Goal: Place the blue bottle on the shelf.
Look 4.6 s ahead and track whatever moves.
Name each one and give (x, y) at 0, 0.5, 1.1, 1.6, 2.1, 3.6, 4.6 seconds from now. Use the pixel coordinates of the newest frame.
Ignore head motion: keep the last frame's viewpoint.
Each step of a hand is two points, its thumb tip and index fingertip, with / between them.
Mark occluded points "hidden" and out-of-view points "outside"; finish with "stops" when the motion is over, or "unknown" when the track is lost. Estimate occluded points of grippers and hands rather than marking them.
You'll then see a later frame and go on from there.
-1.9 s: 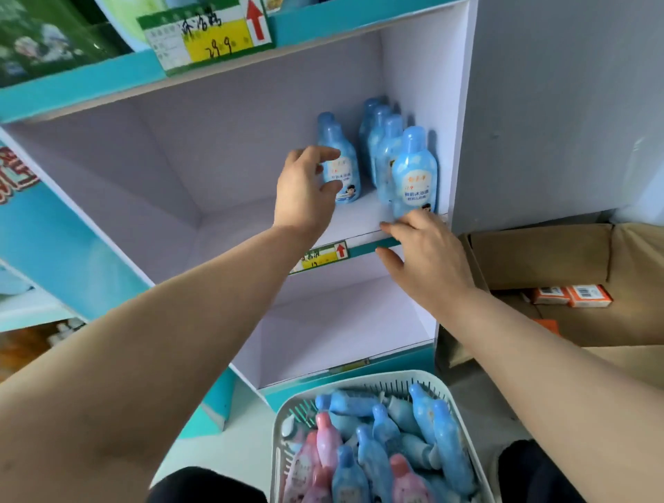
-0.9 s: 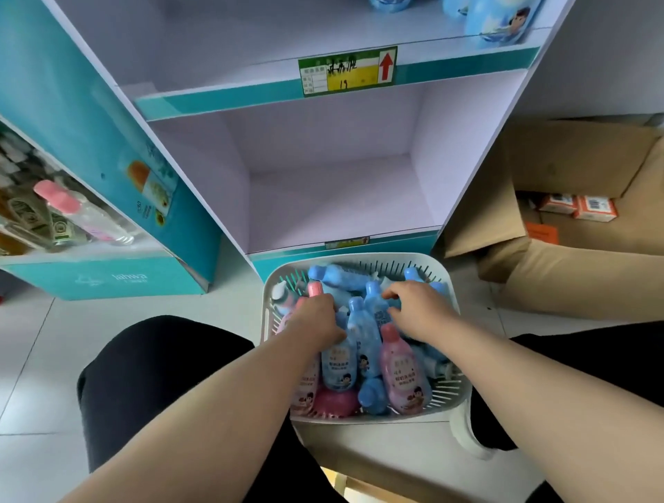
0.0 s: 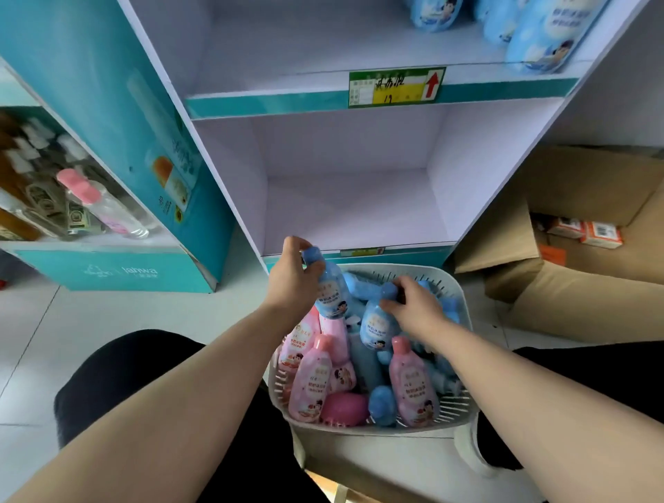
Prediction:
blue baby wash bottle: (328, 287) (417, 236) outside outside outside outside outside
blue baby wash bottle: (379, 320) (522, 245) (602, 120) (574, 105) (562, 85) (462, 35) (462, 35)
left hand: (314, 259)/(311, 248) (422, 187)/(416, 164) outside outside outside (493, 15)/outside (323, 264)/(342, 254)
right hand: (382, 297)/(389, 286) (537, 219)/(547, 190) (643, 62)/(651, 19) (609, 56)/(619, 17) (603, 27)/outside (505, 127)/(495, 89) (366, 314)/(390, 304)

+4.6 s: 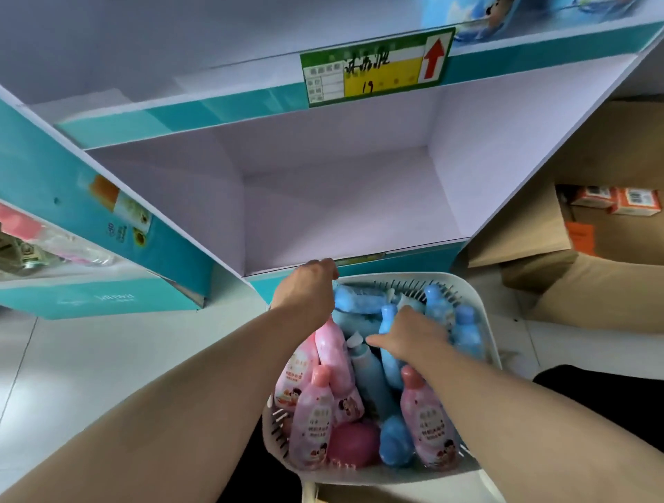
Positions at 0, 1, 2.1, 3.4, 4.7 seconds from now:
blue baby wash bottle: (359, 299) (372, 305) hidden outside outside
blue baby wash bottle: (391, 347) (418, 310) hidden (560, 18) outside
left hand: (311, 288)/(334, 271) (368, 295)/(358, 281) unknown
right hand: (368, 337)/(395, 320) (418, 306)/(414, 283) unknown

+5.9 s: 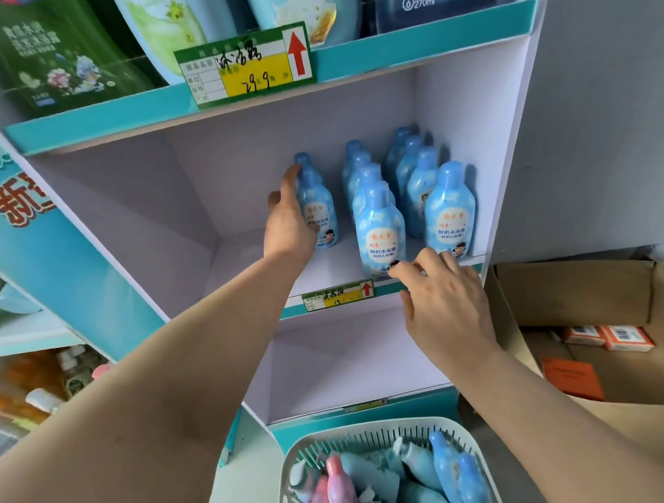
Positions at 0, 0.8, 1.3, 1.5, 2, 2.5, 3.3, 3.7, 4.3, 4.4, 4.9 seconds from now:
blue baby wash bottle: (472, 480) (472, 480) (472, 480) (472, 480) outside (478, 482) outside (447, 488) (412, 349) (411, 333) (401, 321)
blue baby wash bottle: (445, 462) (445, 462) (445, 462) (445, 462) (445, 462) (445, 462) (442, 463) (377, 445) (301, 258) (307, 240) (321, 240)
left hand: (307, 226)/(296, 164) (333, 355)/(345, 334) (345, 466)/(361, 453) (360, 457)/(373, 442) (356, 460)/(367, 444) (402, 456)/(403, 445) (440, 459)/(419, 446) (369, 437)/(361, 413) (292, 246)/(275, 221) (304, 233)/(288, 205) (324, 242)/(298, 184)
right hand: (412, 296)/(402, 277) (429, 372)/(415, 333) (472, 472)/(459, 454) (469, 478)/(451, 444) (467, 493)/(461, 481) (484, 466)/(471, 439) (492, 486)/(483, 450) (449, 476)/(438, 444) (399, 318)/(394, 281) (405, 302)/(400, 270) (392, 289)/(391, 264)

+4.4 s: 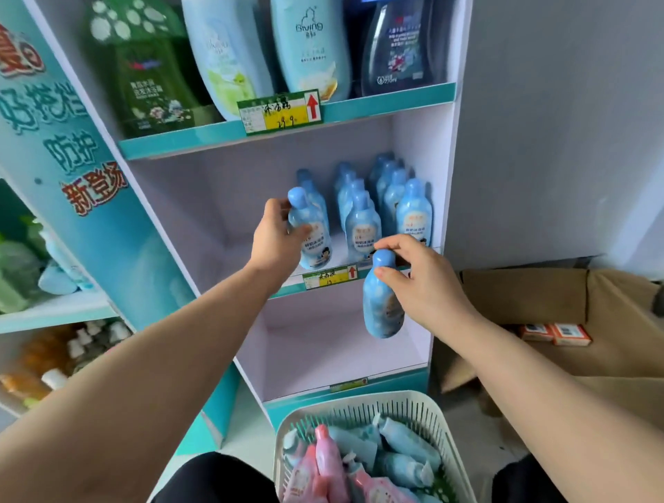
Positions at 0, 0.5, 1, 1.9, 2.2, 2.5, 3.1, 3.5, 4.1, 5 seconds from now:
blue baby wash bottle: (383, 296) (377, 291) (369, 285) (316, 226) (314, 236) (319, 238) stops
blue baby wash bottle: (309, 230) (318, 233) (317, 223) (312, 208) (310, 202) (310, 202) hidden hidden hidden hidden
pink baby wash bottle: (382, 491) (382, 491) (382, 491) (382, 491) (382, 491) (382, 491) (382, 491) (382, 491) (384, 459) (398, 457)
left hand: (308, 225)/(296, 204) (320, 235)/(302, 191) (304, 232)/(310, 183) (321, 228)/(302, 208) (314, 238)/(299, 218) (318, 238)/(306, 216) (324, 341)/(330, 329) (333, 442)/(342, 426) (347, 426)/(351, 413) (344, 428)/(348, 415)
right hand: (378, 267)/(375, 246) (370, 264)/(369, 247) (364, 261)/(362, 243) (342, 214)/(344, 196) (374, 273)/(373, 250) (376, 281)/(373, 248) (391, 360)/(378, 337) (404, 459)/(397, 444) (388, 475)/(388, 434) outside/(418, 481)

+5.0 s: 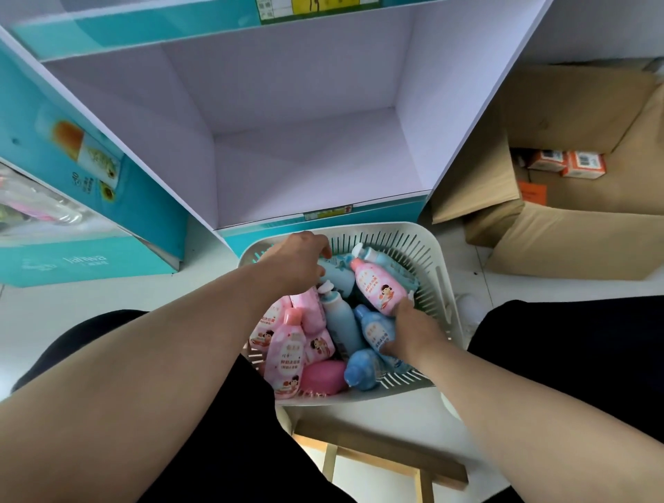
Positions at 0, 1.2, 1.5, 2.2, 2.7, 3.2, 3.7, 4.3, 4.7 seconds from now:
blue baby wash bottle: (363, 369) (351, 327) (327, 251) outside outside outside outside outside outside
blue baby wash bottle: (379, 332) (412, 271) (424, 206) outside outside outside outside outside outside
left hand: (324, 264)/(329, 249) (338, 318)/(337, 306) (310, 253)/(312, 218) outside outside outside outside outside outside
right hand: (381, 347)/(400, 309) (410, 317)/(427, 263) (418, 268)/(446, 192) outside outside outside outside outside outside

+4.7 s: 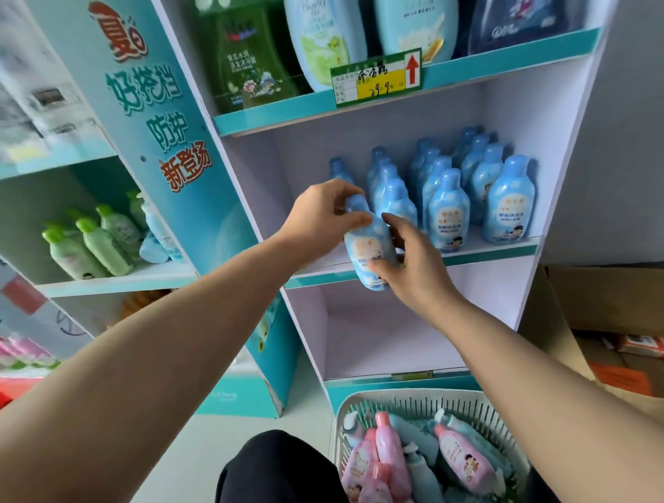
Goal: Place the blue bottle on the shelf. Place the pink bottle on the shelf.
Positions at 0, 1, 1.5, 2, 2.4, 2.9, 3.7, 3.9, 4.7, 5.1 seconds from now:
blue baby wash bottle: (368, 245) (336, 223) (320, 209) (314, 204) (308, 196) stops
pink baby wash bottle: (466, 459) (466, 459) (466, 459) (466, 459) (466, 459) (466, 459) (450, 448) (454, 446) (449, 395) (456, 304)
pink baby wash bottle: (391, 453) (391, 453) (391, 453) (391, 453) (391, 453) (391, 453) (391, 461) (392, 465) (403, 410) (379, 303)
left hand: (372, 219)/(367, 198) (335, 224)/(327, 180) (315, 208)/(308, 168) (310, 199)/(300, 163) (320, 215)/(318, 178) (370, 343)/(367, 322) (378, 406)/(381, 396) (384, 409)/(379, 405) (402, 397)/(388, 384) (383, 251)/(346, 259)
right hand: (367, 262)/(382, 217) (402, 269)/(402, 267) (394, 273)/(398, 261) (389, 273)/(398, 262) (392, 279)/(395, 261) (421, 376)/(413, 358) (457, 460)/(436, 420) (455, 463)/(462, 434) (441, 427)/(459, 388) (443, 335)/(465, 284)

